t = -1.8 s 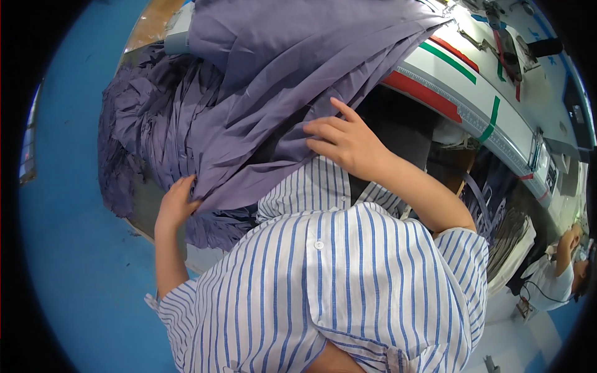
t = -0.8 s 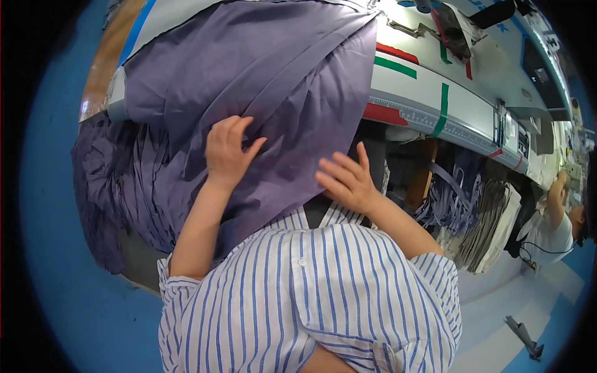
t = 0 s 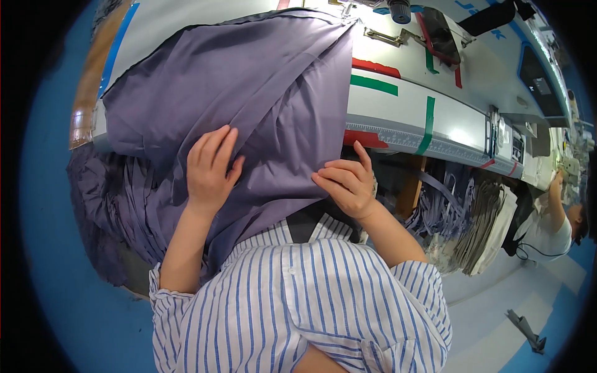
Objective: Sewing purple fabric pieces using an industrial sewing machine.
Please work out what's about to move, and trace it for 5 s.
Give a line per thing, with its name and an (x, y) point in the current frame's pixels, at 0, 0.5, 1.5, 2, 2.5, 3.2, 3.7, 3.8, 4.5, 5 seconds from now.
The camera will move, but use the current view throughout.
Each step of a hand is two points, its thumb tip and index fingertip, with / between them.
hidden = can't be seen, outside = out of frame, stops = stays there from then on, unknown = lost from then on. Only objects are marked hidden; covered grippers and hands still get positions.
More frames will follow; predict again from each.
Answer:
purple fabric piece: (257, 126) (252, 123) (275, 90) (271, 77) (269, 71) (265, 76) (255, 57) (253, 54) (253, 50) (273, 58)
left hand: (225, 152)/(230, 130) (213, 145)/(214, 134) (319, 38)/(332, 24) (317, 34)/(330, 20) (314, 31)/(318, 21) (313, 29)/(320, 18) (313, 27)/(328, 6) (311, 26)/(327, 4) (317, 24)/(327, 1) (307, 18)/(321, 2)
right hand: (323, 181)/(317, 176) (324, 181)/(318, 177) (336, 192)/(340, 188) (336, 190)/(333, 182) (335, 186)/(333, 181) (335, 180)/(338, 177) (338, 174)/(344, 174) (338, 174)/(342, 171) (338, 173)/(338, 171) (314, 191)/(307, 182)

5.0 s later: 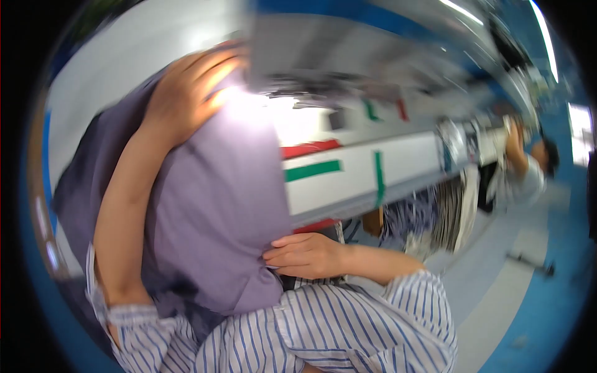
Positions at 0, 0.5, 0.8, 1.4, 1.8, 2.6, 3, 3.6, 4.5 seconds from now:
purple fabric piece: (196, 186) (181, 197) (177, 202) (174, 203) (176, 199) hidden hidden (185, 198) (188, 200)
small white label: hidden hidden hidden hidden hidden (444, 135) (440, 138) (307, 165) hidden
left hand: (213, 96)/(223, 69) (263, 205)/(267, 156) (262, 204)/(263, 155) (259, 202)/(265, 157) (253, 200)/(265, 157) unknown
right hand: (287, 280)/(278, 273) (446, 146)/(448, 139) (438, 122)/(443, 119) (439, 125)/(441, 121) (454, 126)/(456, 123) (447, 131)/(449, 130) (448, 131)/(450, 132) (318, 174)/(327, 162) (274, 142)/(257, 132)

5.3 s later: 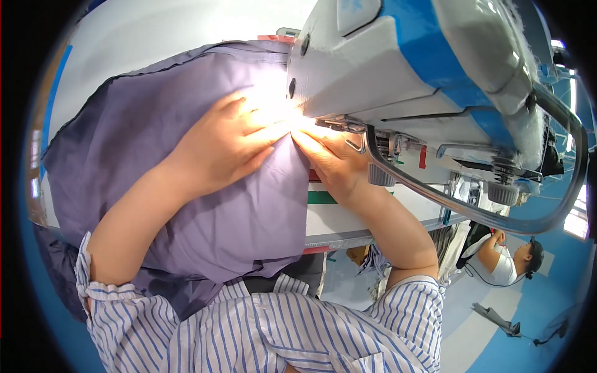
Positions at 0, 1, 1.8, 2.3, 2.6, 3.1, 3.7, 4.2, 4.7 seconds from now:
purple fabric piece: (196, 200) (182, 218) (177, 219) (183, 230) (183, 226) (176, 309) (181, 312) (207, 240) (225, 177)
small white label: hidden hidden hidden hidden hidden hidden hidden (267, 74) (284, 53)
left hand: (262, 147)/(288, 126) (138, 147)/(130, 106) (178, 291)/(165, 276) (176, 314)/(170, 305) (173, 319)/(176, 305) outside outside (241, 96)/(247, 83) (283, 44)/(267, 34)
right hand: (309, 153)/(295, 136) (301, 162)/(291, 154) (208, 239)/(200, 245) (189, 287)/(181, 276) (199, 297)/(194, 291) (229, 313)/(206, 309) (244, 325)/(244, 324) (275, 305)/(272, 300) (282, 293)/(281, 289)

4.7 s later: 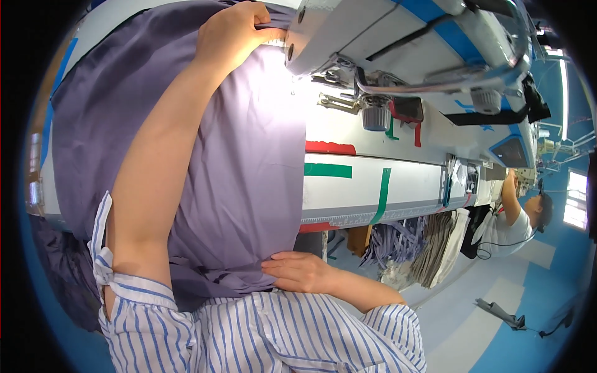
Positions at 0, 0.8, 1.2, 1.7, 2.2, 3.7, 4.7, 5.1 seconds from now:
purple fabric piece: (219, 149) (219, 115) (206, 93) (176, 85) (197, 146) (235, 125) (216, 101) (203, 136)
small white label: (276, 41) outside outside hidden hidden hidden hidden hidden
left hand: (274, 32)/(260, 25) outside outside outside (168, 173)/(164, 117) (298, 25)/(297, 15) outside (286, 84)/(292, 35)
right hand: (280, 281)/(279, 277) (284, 267)/(289, 263) (280, 238)/(287, 236) (268, 209)/(262, 204) (277, 267)/(272, 259) (303, 266)/(297, 260) (309, 221)/(319, 219) (313, 206)/(327, 202)

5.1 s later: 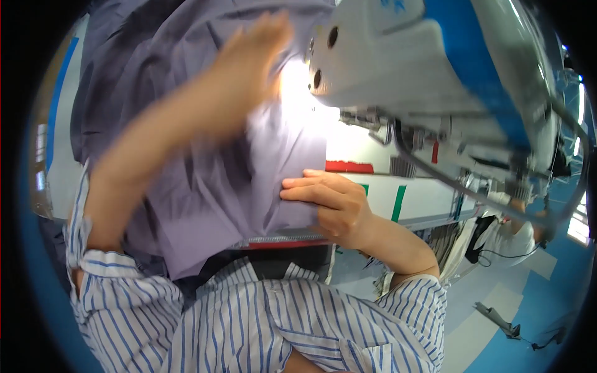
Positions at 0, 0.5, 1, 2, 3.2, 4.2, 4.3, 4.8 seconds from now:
purple fabric piece: (205, 149) (195, 118) (195, 95) (182, 80) (173, 61) (86, 132) (75, 152) (90, 342)
left hand: (290, 91)/(296, 37) (276, 187)/(293, 150) (283, 173)/(300, 150) (276, 185)/(300, 149) (272, 129)/(284, 110) (247, 109)/(240, 67) (222, 136)/(218, 109) unknown
right hand: (312, 219)/(326, 217) (298, 206)/(298, 201) (301, 200)/(294, 185) (318, 160)/(314, 152) (414, 137)/(423, 126) (402, 125)/(407, 115) (351, 173)/(364, 152) (222, 281)/(205, 279)

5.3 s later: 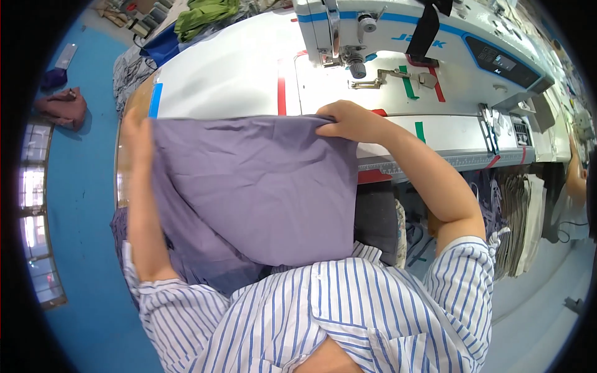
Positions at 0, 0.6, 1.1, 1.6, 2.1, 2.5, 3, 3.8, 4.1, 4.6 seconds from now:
purple fabric piece: (257, 191) (281, 174) (261, 167) (281, 177) (278, 175) (268, 192) (259, 187) (295, 163) stops
left hand: (144, 122)/(134, 111) (301, 113)/(297, 107) (328, 144)/(323, 143) (290, 116)/(291, 122) (279, 89)/(279, 98) (292, 123)/(293, 116) (149, 169)/(150, 169) (340, 115)/(331, 102) (334, 116)/(331, 112) (331, 112)/(329, 109)
right hand: (317, 129)/(318, 122) (334, 130)/(343, 132) (328, 130)/(334, 123) (317, 133)/(314, 108) (307, 110)/(306, 106) (329, 108)/(322, 103) (365, 115)/(359, 115) (356, 120)/(340, 109) (354, 120)/(344, 113) (344, 111)/(344, 111)

